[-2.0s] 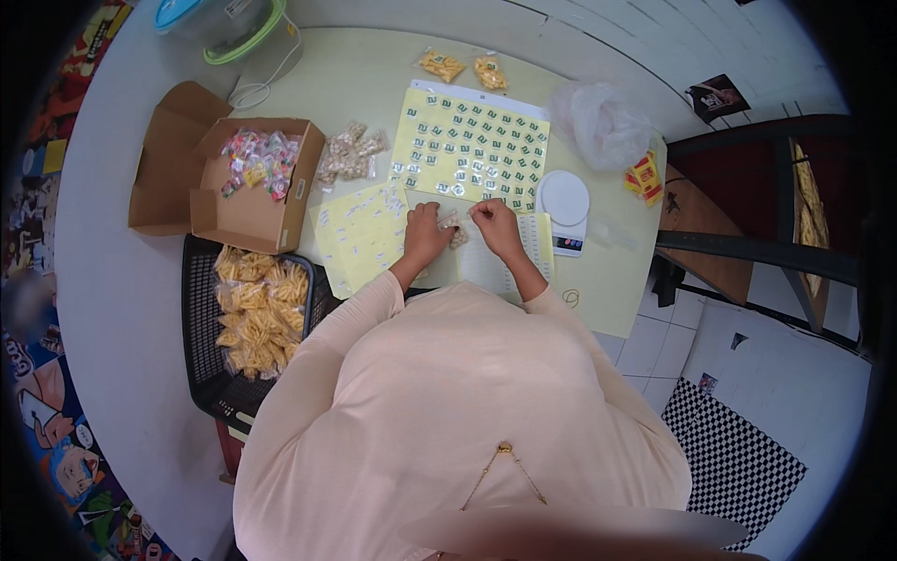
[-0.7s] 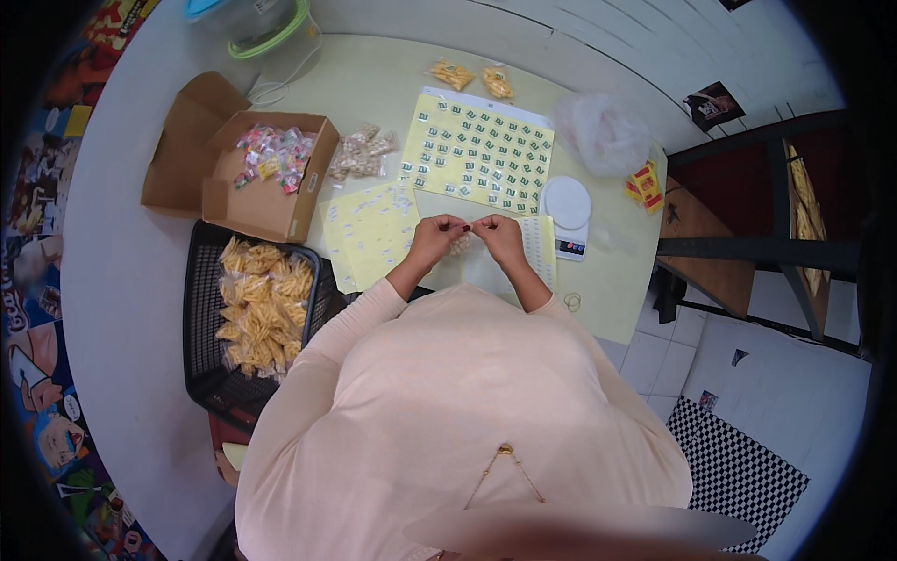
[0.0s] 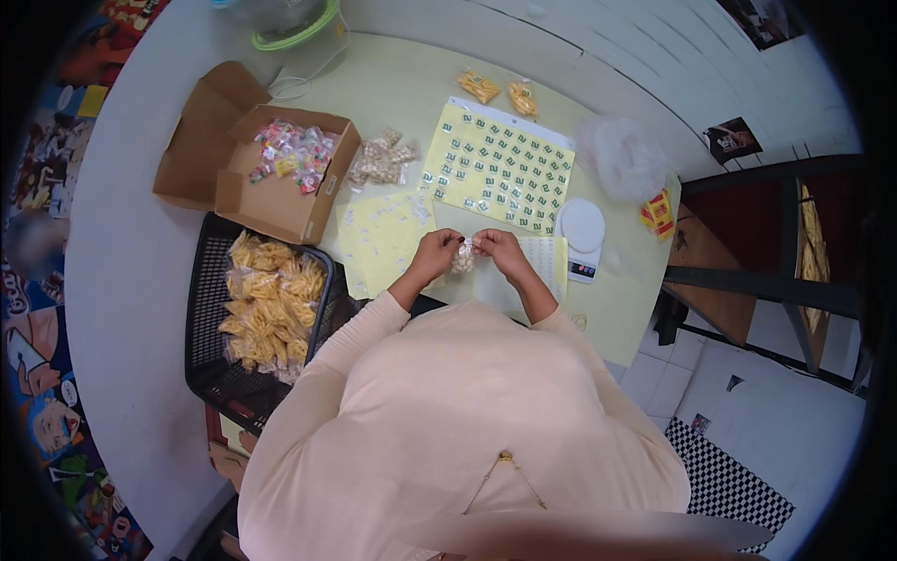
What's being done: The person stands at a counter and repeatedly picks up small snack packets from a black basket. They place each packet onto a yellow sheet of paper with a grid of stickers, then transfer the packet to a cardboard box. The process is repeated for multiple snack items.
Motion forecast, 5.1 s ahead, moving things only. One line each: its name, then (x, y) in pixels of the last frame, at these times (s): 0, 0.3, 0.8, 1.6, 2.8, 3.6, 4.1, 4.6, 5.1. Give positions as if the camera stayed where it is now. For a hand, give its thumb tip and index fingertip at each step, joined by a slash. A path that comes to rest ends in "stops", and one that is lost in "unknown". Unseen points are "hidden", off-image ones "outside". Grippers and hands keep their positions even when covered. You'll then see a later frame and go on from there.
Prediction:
small clear packet of beige snacks: (464, 255) (446, 166) (401, 105) stops
small clear packet of beige snacks: hidden hidden hidden hidden (395, 147) (449, 189) (452, 202) (452, 213) (422, 209)
left hand: (457, 243)/(461, 241) (404, 228)/(407, 221) (408, 228)/(405, 212) (413, 231)/(407, 212) (411, 159)/(411, 142) (438, 181)/(448, 178) (445, 193)/(451, 189) (447, 208)/(451, 202) (411, 198)/(413, 185)
right hand: (477, 239)/(473, 244) (467, 155)/(461, 160) (423, 196)/(423, 192) (421, 193)/(425, 192) (466, 197)/(471, 198) (460, 183)/(466, 183) (462, 190)/(466, 192) (460, 203)/(464, 200) (434, 195)/(431, 198)

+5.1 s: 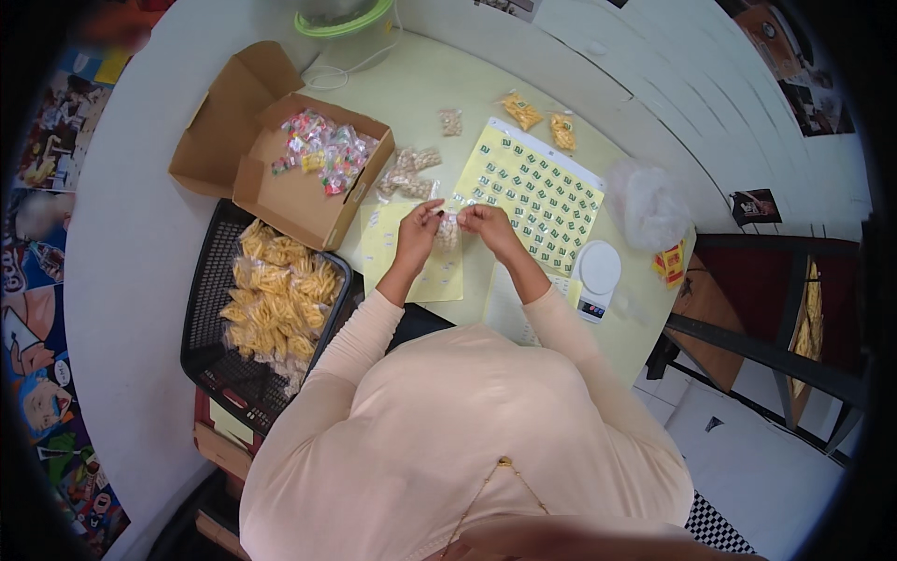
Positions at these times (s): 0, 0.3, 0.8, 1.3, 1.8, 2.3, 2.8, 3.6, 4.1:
small clear packet of beige snacks: (448, 229) (455, 143) (456, 119) stops
small clear packet of beige snacks: hidden hidden (426, 157) (426, 157) (426, 157) (426, 157) (428, 150) (499, 235) (511, 263)
left hand: (440, 217)/(443, 204) (398, 218)/(401, 204) (423, 245)/(425, 228) (438, 254)/(438, 222) (437, 253)/(439, 217) (425, 202)/(430, 190) (421, 156)/(427, 144) (490, 230)/(478, 222) (501, 258)/(504, 243)
right hand: (463, 217)/(459, 219) (473, 139)/(469, 141) (461, 211)/(461, 209) (457, 224)/(462, 222) (455, 226)/(455, 220) (478, 222)/(482, 222) (502, 263)/(505, 262) (523, 248)/(521, 247) (521, 258)/(526, 256)

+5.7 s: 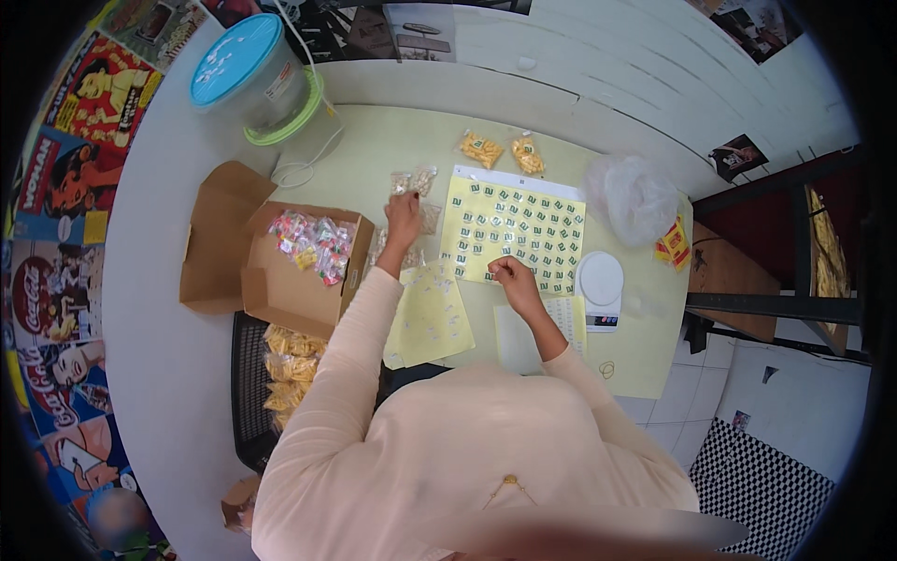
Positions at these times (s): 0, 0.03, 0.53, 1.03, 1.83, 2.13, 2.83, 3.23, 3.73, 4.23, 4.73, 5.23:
small clear packet of beige snacks: (401, 181) (401, 181) (401, 181) (401, 181) (401, 181) (401, 181) (401, 181) (399, 180) (396, 180) (482, 285) (461, 315) (441, 245)
small clear packet of beige snacks: (422, 181) (422, 181) (424, 180) (493, 231) (503, 292) (490, 295) (475, 275) (423, 193) (428, 181) stops
left hand: (416, 201)/(415, 195) (413, 196)/(409, 188) (424, 168)/(419, 166) (481, 213)/(485, 212) (498, 272)/(501, 269) (485, 284)/(488, 281) (472, 261)/(473, 262) (416, 178)/(412, 172) (411, 182)/(400, 174) (483, 269)/(484, 258) (459, 306)/(458, 291) (411, 321)/(408, 309)
right hand: (494, 268)/(492, 269) (494, 269)/(492, 270) (504, 275)/(503, 275) (510, 227)/(507, 227) (516, 272)/(511, 275) (502, 277)/(498, 282) (491, 265)/(486, 268) (493, 265)/(488, 265) (511, 277)/(506, 278) (495, 274)/(496, 273) (475, 300)/(472, 303) (453, 225)/(451, 231)

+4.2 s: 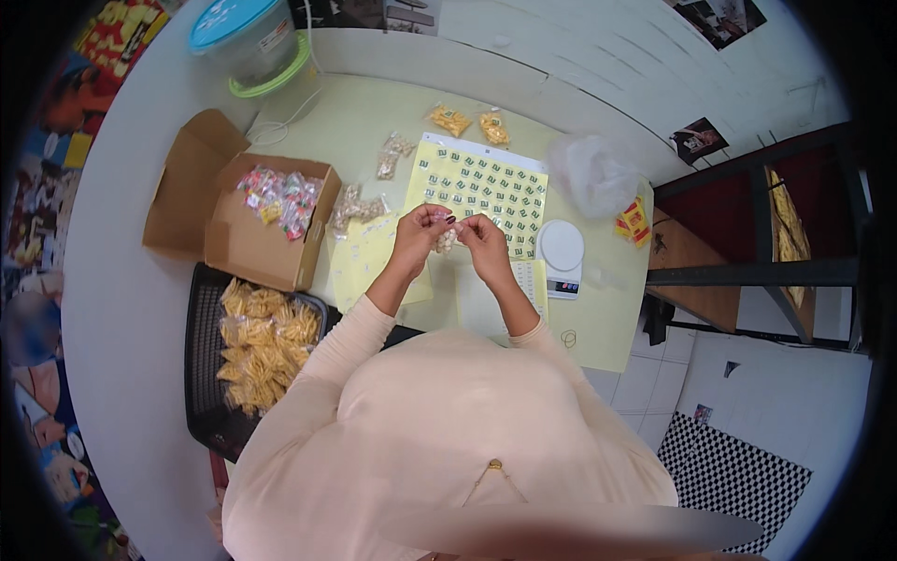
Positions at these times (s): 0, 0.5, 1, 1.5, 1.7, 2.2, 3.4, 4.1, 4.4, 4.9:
small clear packet of beige snacks: (444, 236) (422, 269) (406, 204) (374, 160) stops
mostly used yellow sticker sheet: (388, 262) (388, 262) (388, 262) (388, 262) (388, 262) (391, 262) (394, 295) (408, 319) stops
white label sheet with yellow border: (502, 297) (502, 297) (502, 297) (502, 297) (502, 297) (502, 297) (502, 297) (504, 295) (502, 294) (474, 241)
left hand: (447, 222)/(447, 212) (420, 260)/(420, 246) (371, 279)/(368, 267) (363, 290)/(363, 280) (361, 278)/(353, 268) (375, 276)/(350, 260) (379, 308)/(371, 300) (385, 311)/(372, 293) (381, 308)/(367, 289) (386, 308)/(374, 291)
right hand: (458, 227)/(458, 228) (437, 254)/(434, 258) (419, 185)/(416, 192) (456, 232)/(456, 224) (479, 266)/(476, 258) (459, 269)/(454, 261) (462, 251)/(464, 245) (539, 270)/(541, 263) (542, 298)/(550, 294) (528, 241)/(529, 234)

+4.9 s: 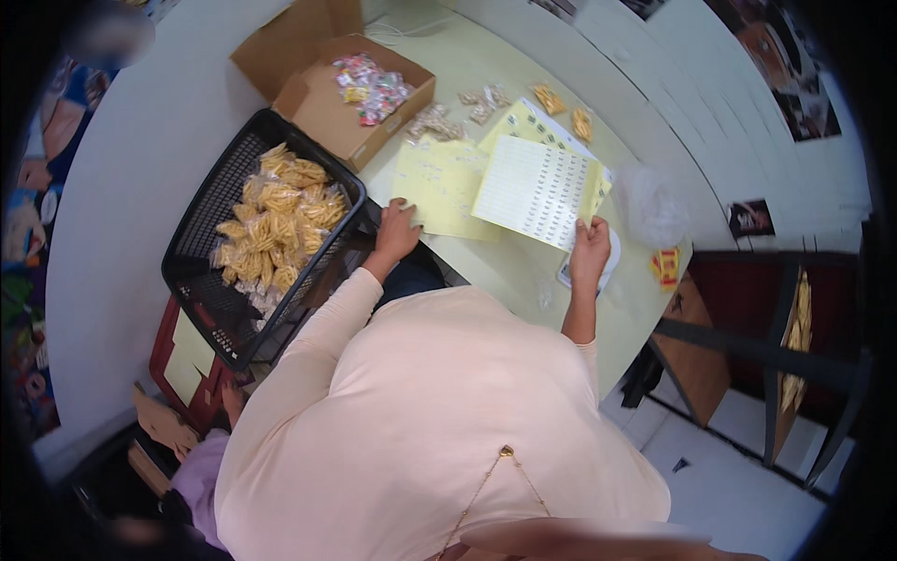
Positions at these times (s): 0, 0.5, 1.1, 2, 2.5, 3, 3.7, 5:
mostly used yellow sticker sheet: (455, 191) (455, 191) (455, 191) (485, 188) (482, 187) (495, 197) (479, 204) (494, 209)
white label sheet with yellow border: (537, 192) (454, 177) (495, 193) (545, 260) (543, 262) (544, 263) (540, 263) (533, 271)
left hand: (417, 229)/(414, 209) (425, 241)/(424, 218) (419, 238)/(421, 215) (428, 216)/(424, 196) (437, 211)/(425, 189) (443, 216)/(444, 207) (438, 221)/(439, 213) (458, 210)/(457, 203)
right hand: (579, 221)/(582, 217) (499, 200)/(500, 195) (533, 223)/(534, 218) (568, 294)/(575, 291) (566, 297)/(573, 293) (565, 300)/(571, 298) (562, 298)/(569, 294) (558, 298)/(565, 294)

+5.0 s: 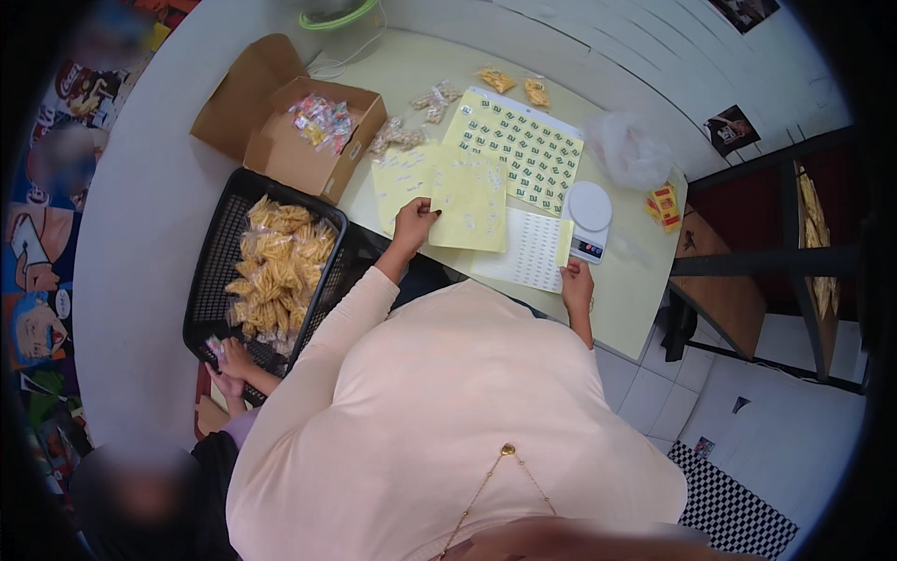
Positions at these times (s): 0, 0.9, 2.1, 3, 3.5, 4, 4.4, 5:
left hand: (439, 211)/(436, 204) (408, 246)/(405, 222) (315, 159)/(293, 140) (364, 266)/(354, 251) (447, 283)/(443, 260) (437, 292)/(440, 283) (299, 277)/(301, 269) (306, 347)/(306, 344)
right hand: (563, 269)/(569, 262) (505, 226)/(506, 217) (499, 222)/(502, 213) (503, 214)/(506, 205) (494, 220)/(498, 210) (497, 218)/(500, 211) (495, 220)/(501, 208) (480, 240)/(489, 222)

